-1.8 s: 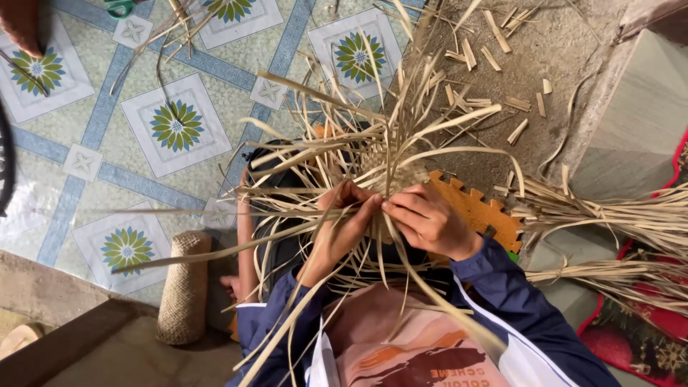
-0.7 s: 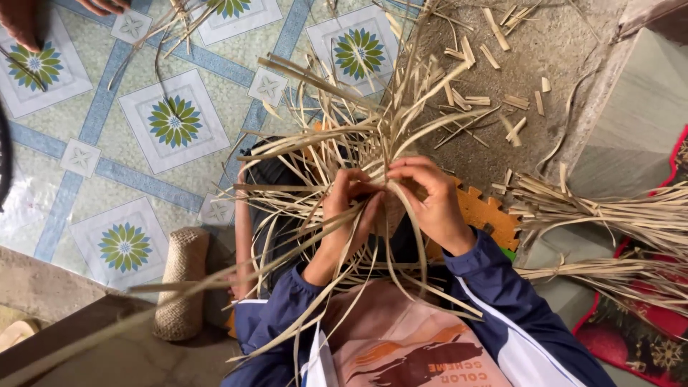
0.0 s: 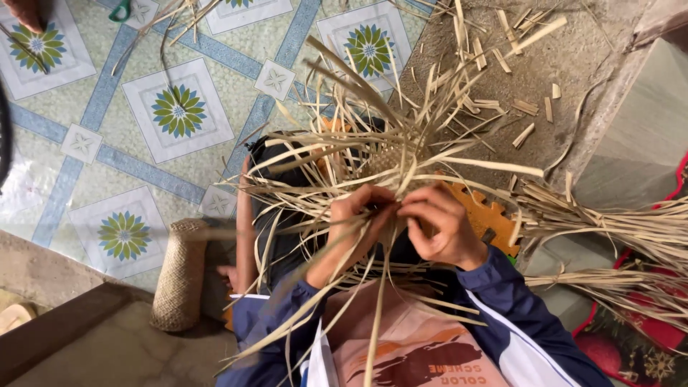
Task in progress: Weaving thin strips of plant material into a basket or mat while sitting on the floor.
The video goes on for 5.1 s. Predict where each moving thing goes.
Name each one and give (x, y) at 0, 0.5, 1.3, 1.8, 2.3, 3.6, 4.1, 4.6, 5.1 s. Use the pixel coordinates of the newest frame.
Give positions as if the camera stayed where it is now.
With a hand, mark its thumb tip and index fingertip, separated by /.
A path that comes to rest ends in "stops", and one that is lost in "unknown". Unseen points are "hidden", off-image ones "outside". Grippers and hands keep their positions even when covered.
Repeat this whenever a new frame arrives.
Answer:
partly woven straw basket with loose strips: (385, 172) (380, 173) (385, 175) (385, 175) (385, 174) (397, 175) (393, 178) (397, 184) (404, 186)
left hand: (393, 209)/(393, 199) (394, 208)/(401, 210) (393, 208)/(397, 201) (391, 203)/(395, 197) (388, 203)/(393, 203) (399, 204)/(392, 184) (399, 211)/(395, 194) (397, 212)/(394, 198) (396, 204)/(379, 187)
right hand: (406, 216)/(399, 215) (410, 208)/(403, 193) (446, 241)/(449, 229) (402, 192)/(403, 189) (392, 190)/(401, 191) (403, 192)/(402, 192) (402, 198)/(403, 189) (403, 205)/(408, 200) (408, 216)/(397, 216)

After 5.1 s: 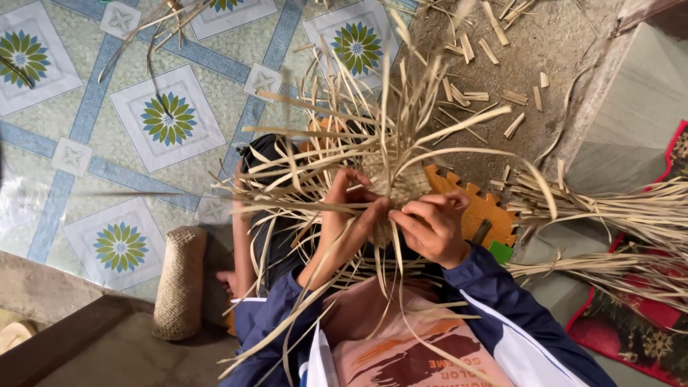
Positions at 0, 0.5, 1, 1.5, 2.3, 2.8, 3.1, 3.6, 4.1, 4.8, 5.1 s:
partly woven straw basket with loose strips: (393, 183) (390, 179) (379, 190) (355, 212) (351, 214) (361, 209) (362, 206) (367, 203) (365, 203) (369, 196) (374, 196)
left hand: (386, 201)/(369, 185) (402, 227)/(394, 202) (387, 228)/(385, 223) (344, 244)/(337, 234) (346, 233)/(345, 228) (363, 229)/(359, 224) (369, 231)/(364, 221) (364, 217)/(365, 214) (359, 216)/(361, 221) (356, 215)/(353, 223) (363, 218)/(357, 216)
right hand: (399, 213)/(387, 213) (405, 211)/(404, 202) (402, 222)/(403, 215) (353, 250)/(352, 232) (366, 229)/(368, 219) (365, 216)/(356, 217) (353, 221)/(348, 222) (373, 208)/(376, 203) (364, 207)/(373, 208) (355, 235)/(355, 228) (362, 233)/(360, 224)

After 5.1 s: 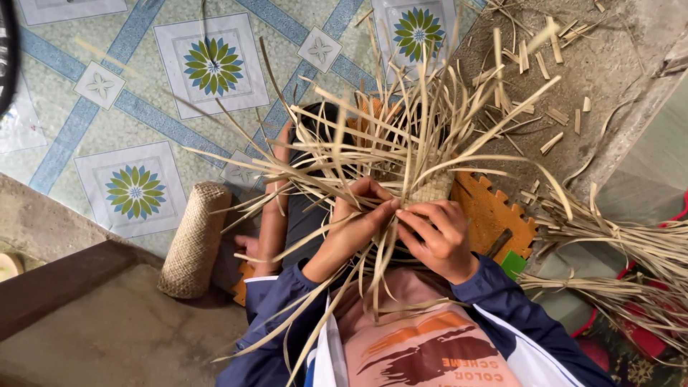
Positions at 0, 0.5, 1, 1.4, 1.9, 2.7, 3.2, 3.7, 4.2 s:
partly woven straw basket with loose strips: (415, 185) (404, 190) (402, 191) (404, 192) (408, 189) (396, 195) (396, 194) (399, 192) (400, 186)
left hand: (397, 204)/(391, 202) (404, 218)/(400, 202) (400, 214)/(393, 203) (398, 215)/(396, 204) (396, 217)/(395, 195) (388, 228)/(390, 224) (394, 217)/(392, 210) (387, 211)/(389, 206) (386, 207)/(383, 204)
right hand: (395, 219)/(396, 210) (407, 199)/(406, 204) (407, 196)/(410, 189) (404, 201)/(410, 199) (394, 232)/(392, 233) (399, 235)/(403, 225) (402, 217)/(393, 216) (395, 201)/(396, 200) (397, 205)/(394, 205)

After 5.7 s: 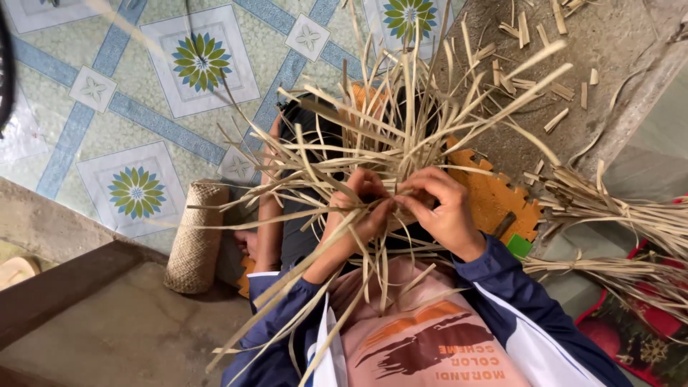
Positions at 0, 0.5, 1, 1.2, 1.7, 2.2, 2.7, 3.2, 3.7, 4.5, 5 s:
partly woven straw basket with loose strips: (396, 178) (402, 180) (406, 181) (408, 183) (396, 189) (394, 190) (388, 185) (385, 186) (388, 191) (382, 187) (384, 183)
left hand: (393, 202)/(382, 188) (392, 206)/(372, 194) (389, 204)/(372, 184) (390, 201)/(371, 181) (237, 165)/(236, 167) (375, 208)/(360, 209) (379, 214)/(377, 214) (374, 214)/(375, 213) (381, 215)/(383, 210) (377, 214)/(372, 212) (368, 209)/(354, 203)
right hand: (398, 196)/(401, 189) (394, 198)/(399, 197) (393, 212)/(393, 216) (377, 242)/(374, 223) (353, 245)/(354, 241) (356, 255)/(353, 248) (394, 210)/(384, 204) (390, 220)/(392, 214) (393, 201)/(390, 198) (378, 205)/(381, 205) (373, 202)/(383, 206)

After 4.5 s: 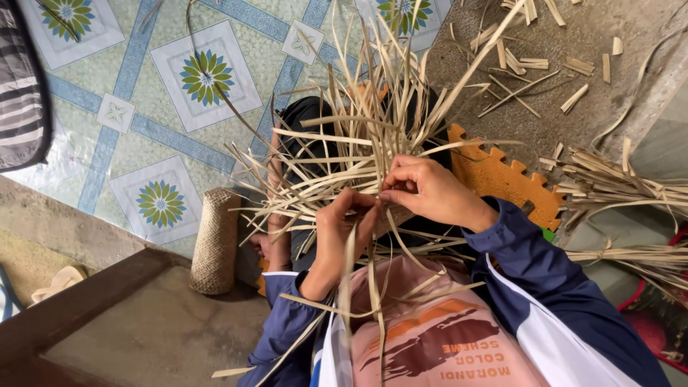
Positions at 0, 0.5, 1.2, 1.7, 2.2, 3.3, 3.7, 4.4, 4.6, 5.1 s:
partly woven straw basket with loose strips: (385, 178) (386, 175) (392, 188) (393, 188) (393, 191) (399, 188) (399, 188) (393, 191) (396, 189) (398, 185)
left hand: (380, 206)/(375, 205) (373, 201)/(357, 196) (373, 223)/(361, 204) (378, 229)/(370, 205) (383, 224)/(380, 192) (380, 212)/(368, 183) (386, 221)/(377, 196) (389, 232)/(386, 226) (388, 238)/(387, 227) (390, 231)/(385, 226)
right hand: (383, 197)/(386, 197) (377, 195)/(387, 197) (379, 237)/(381, 234) (389, 220)/(385, 217) (391, 204)/(385, 207) (391, 224)/(389, 225) (402, 219)/(398, 215) (402, 229)/(402, 221) (401, 232)/(402, 224) (389, 243)/(379, 248)

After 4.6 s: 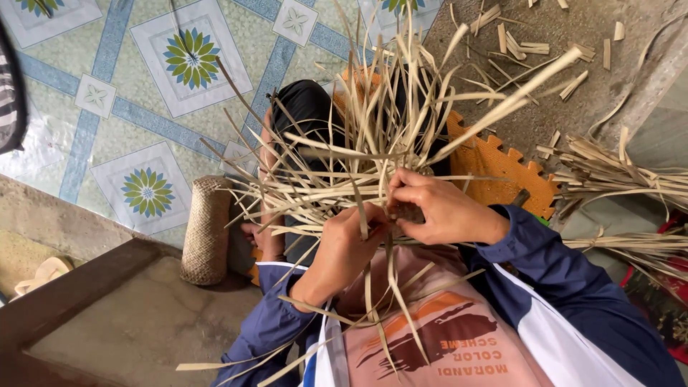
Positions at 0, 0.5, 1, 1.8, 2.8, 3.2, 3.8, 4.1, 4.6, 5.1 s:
left hand: (385, 230)/(385, 220) (388, 224)/(382, 219) (385, 210)/(383, 215) (372, 214)/(371, 220) (381, 214)/(377, 188) (382, 211)/(376, 188) (374, 207)/(365, 184) (383, 216)/(370, 190) (390, 217)/(387, 213) (385, 216)/(386, 213)
right hand: (398, 224)/(400, 217) (388, 237)/(377, 243) (391, 198)/(394, 196) (384, 217)/(381, 220) (385, 189)/(382, 190) (386, 192)/(387, 196) (380, 216)/(383, 217) (389, 231)/(388, 229) (407, 219)/(389, 202) (400, 235)/(411, 221)

